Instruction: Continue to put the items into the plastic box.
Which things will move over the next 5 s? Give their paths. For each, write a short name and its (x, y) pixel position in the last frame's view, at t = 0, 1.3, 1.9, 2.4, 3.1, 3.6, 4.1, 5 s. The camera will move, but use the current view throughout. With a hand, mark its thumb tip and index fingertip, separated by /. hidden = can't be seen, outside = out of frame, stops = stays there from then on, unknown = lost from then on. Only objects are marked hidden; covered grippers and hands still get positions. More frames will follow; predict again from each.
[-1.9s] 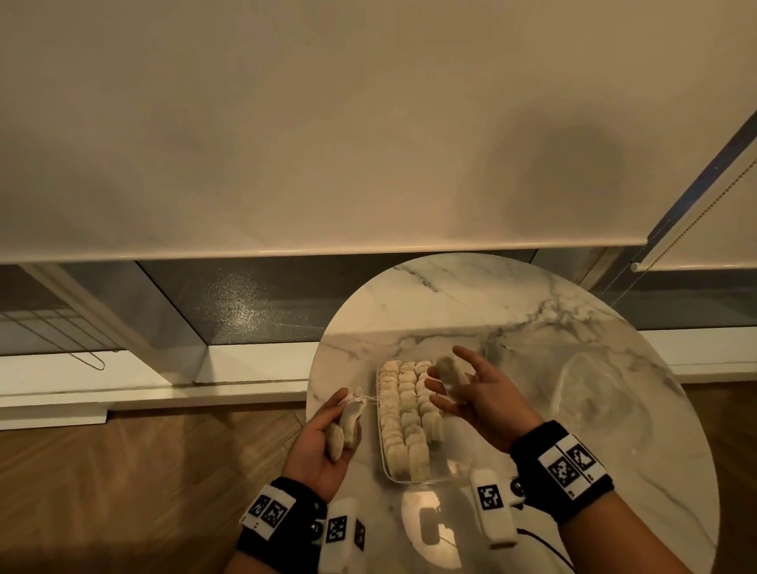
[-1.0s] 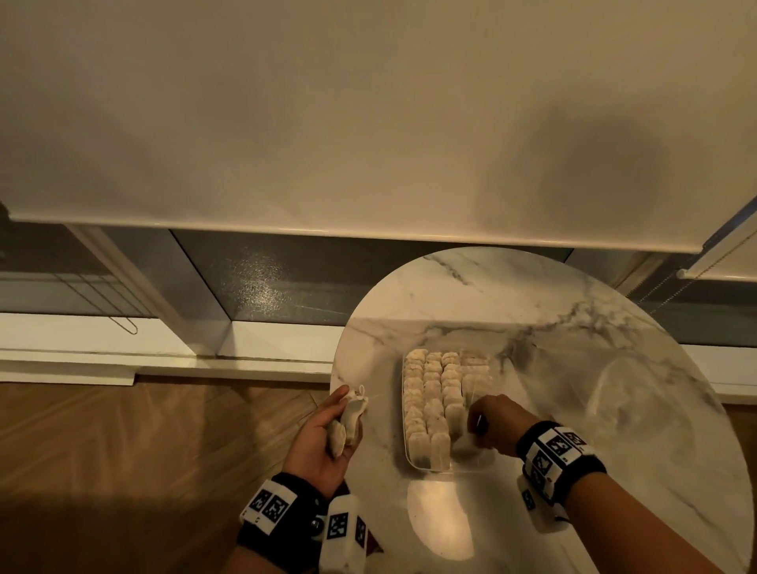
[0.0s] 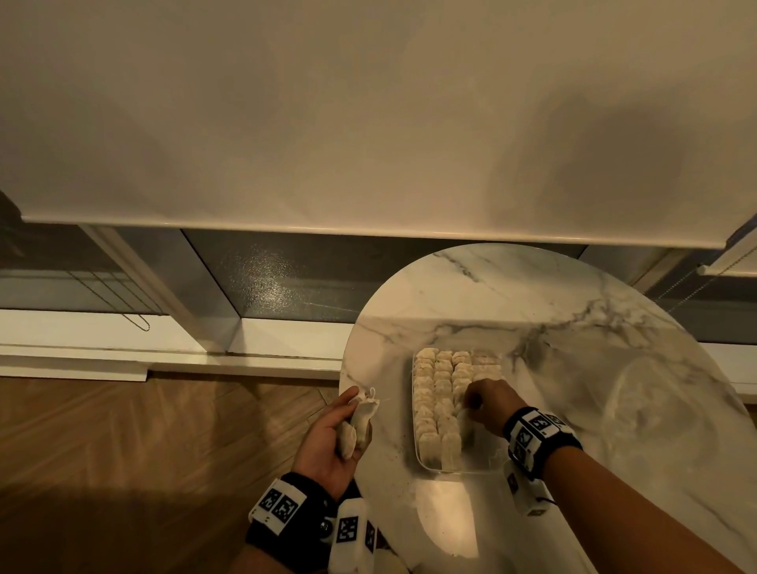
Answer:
small bunch of white tea bags: (357, 426) (405, 418) (391, 419) (392, 425) (383, 432) (383, 430) (390, 431) (394, 432)
white tea bag: hidden (466, 379) (469, 372) (485, 427) (468, 427) stops
left hand: (353, 405)/(358, 393) (411, 391)/(419, 378) (399, 390)/(402, 380) (400, 398)/(401, 387) (389, 401)/(390, 389) (389, 399)/(391, 388) (396, 403)/(399, 392) (395, 395)/(403, 389)
right hand: (470, 413)/(465, 405) (466, 391)/(483, 387) (476, 361)/(469, 362) (485, 422)/(486, 424) (473, 421)/(470, 420) (472, 423)/(478, 420) (471, 428)/(477, 423) (472, 416)/(477, 404)

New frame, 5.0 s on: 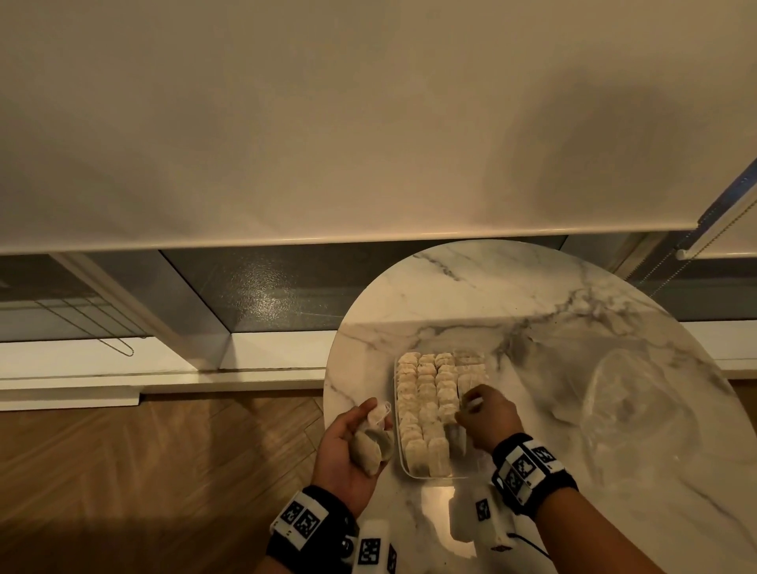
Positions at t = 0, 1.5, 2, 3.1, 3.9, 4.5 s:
small bunch of white tea bags: (371, 445) (359, 419) (358, 428) (340, 444) (338, 440) (367, 416)
white tea bag: hidden (415, 387) (441, 380) (460, 447) (456, 443) hidden
left hand: (369, 407)/(380, 399) (362, 392)/(367, 383) (358, 398)/(365, 390) (339, 414)/(346, 406) (339, 409)/(345, 401) (343, 385)/(366, 372)
right hand: (456, 419)/(460, 406) (408, 400)/(416, 384) (436, 378)/(436, 384) (465, 443)/(461, 436) (458, 447)/(466, 430) (394, 406)/(405, 412)

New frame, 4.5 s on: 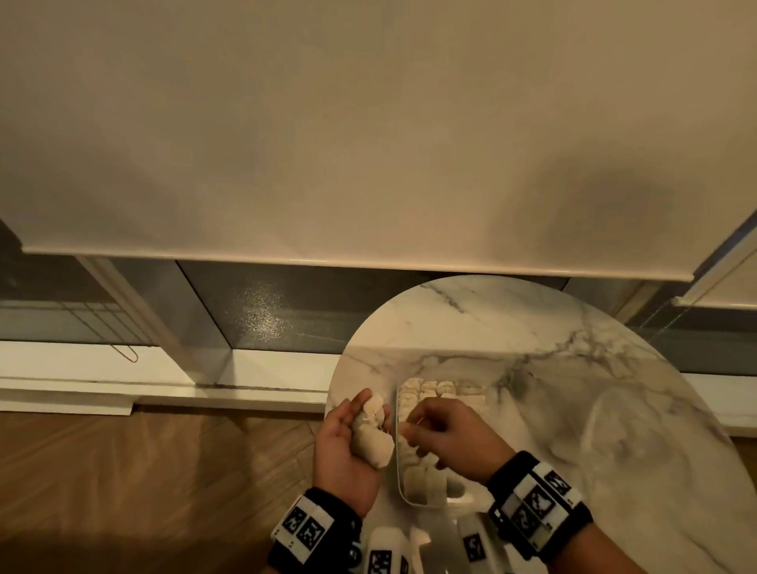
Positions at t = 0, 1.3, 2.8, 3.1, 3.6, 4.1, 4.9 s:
small bunch of white tea bags: (371, 434) (355, 444) (345, 446) (378, 440) (420, 445) (438, 455) hidden
white tea bag: (374, 446) (468, 450) (458, 478) (453, 480) hidden hidden hidden
white tea bag: hidden hidden hidden hidden (432, 430) (453, 432) (465, 394)
left hand: (351, 401)/(373, 391) (361, 437)/(359, 418) (351, 425)/(351, 417) (376, 421)/(385, 409) (419, 432)/(418, 405) (438, 440)/(439, 425) (409, 434)/(422, 433)
right hand: (399, 425)/(409, 432) (468, 438)/(468, 440) (464, 468)/(470, 460) (453, 439)/(458, 441) (435, 427)/(444, 437) (465, 431)/(473, 430) (469, 401)/(467, 391)

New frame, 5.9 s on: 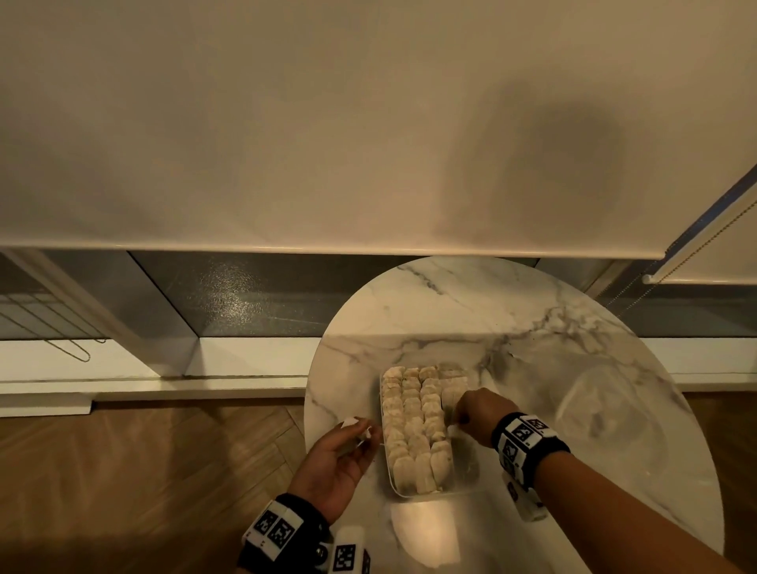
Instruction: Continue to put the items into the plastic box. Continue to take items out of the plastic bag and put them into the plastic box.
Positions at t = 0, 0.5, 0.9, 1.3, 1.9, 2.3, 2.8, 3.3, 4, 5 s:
white tea bag: (455, 420) (455, 404) (456, 403) hidden hidden hidden hidden hidden hidden hidden
white tea bag: (355, 428) (345, 427) (349, 426) (386, 432) (412, 427) (453, 409) (457, 414) (455, 408) (455, 419) hidden
left hand: (370, 427)/(371, 425) (358, 424)/(362, 421) (362, 425)/(364, 421) (397, 424)/(398, 420) (403, 405)/(418, 409) (399, 457)/(383, 444) (392, 467)/(386, 454) (389, 466)/(384, 453) (384, 461)/(381, 451) (592, 442)/(584, 421)
right hand: (460, 420)/(458, 420) (466, 391)/(461, 392) (464, 393)/(463, 383) (424, 402)/(423, 396) (422, 425)/(429, 424) (464, 410)/(461, 412) (470, 417)/(466, 409) (471, 403)/(462, 397) (458, 423)/(454, 421) (630, 442)/(620, 423)

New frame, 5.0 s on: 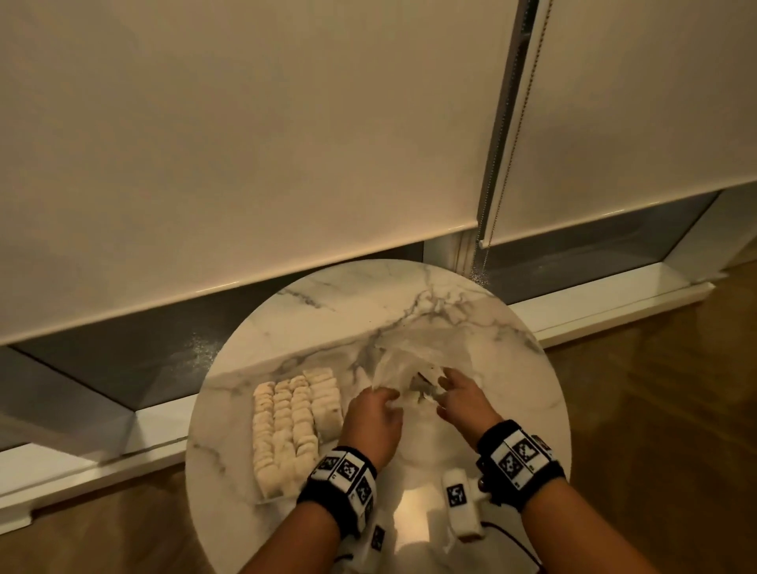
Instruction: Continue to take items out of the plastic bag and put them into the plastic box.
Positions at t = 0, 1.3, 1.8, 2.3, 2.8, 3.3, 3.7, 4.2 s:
clear plastic bag: (420, 376) hidden hidden (429, 351) (441, 375) (435, 364) stops
large bunch of white tea bags: hidden hidden hidden (416, 398) (451, 411) (458, 379) (388, 403) (350, 419)

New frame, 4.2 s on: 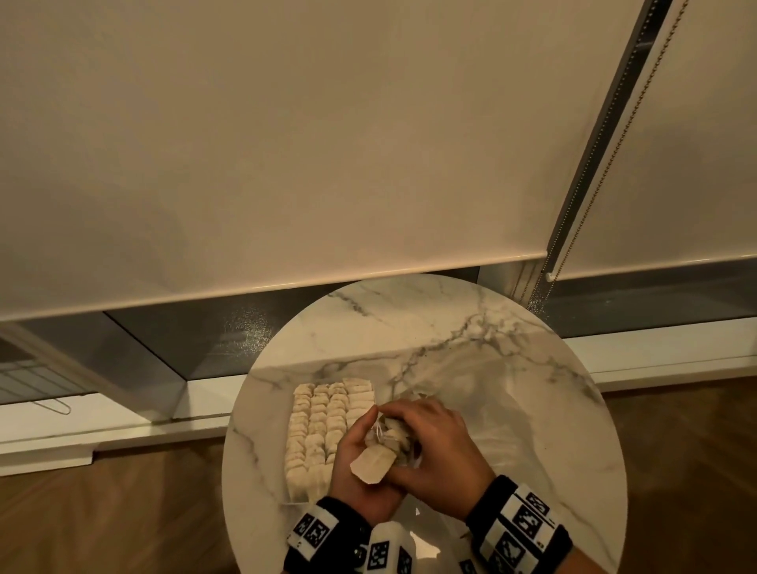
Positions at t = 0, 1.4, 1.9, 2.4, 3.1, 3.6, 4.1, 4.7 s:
clear plastic bag: (479, 426) (475, 442) (464, 424) stops
large bunch of white tea bags: (386, 447) (342, 493) (317, 506) (275, 500) (193, 512) (173, 502) (210, 484) (234, 479)
white tea bag: hidden hidden (477, 486) (423, 445) (335, 469) (336, 476) (315, 472) hidden
left hand: (380, 407)/(412, 412) (351, 469)/(363, 448) (319, 488)/(336, 458) (272, 481)/(298, 454) (185, 495)/(223, 468) (167, 484)/(208, 460) (210, 452)/(237, 443) (243, 436)/(277, 430)
right hand: (378, 467)/(375, 410) (484, 464)/(485, 467) (473, 510)/(484, 507) (421, 450)/(415, 445) (340, 467)/(332, 469) (340, 474)/(337, 466) (307, 454)/(313, 441) (250, 464)/(259, 456)

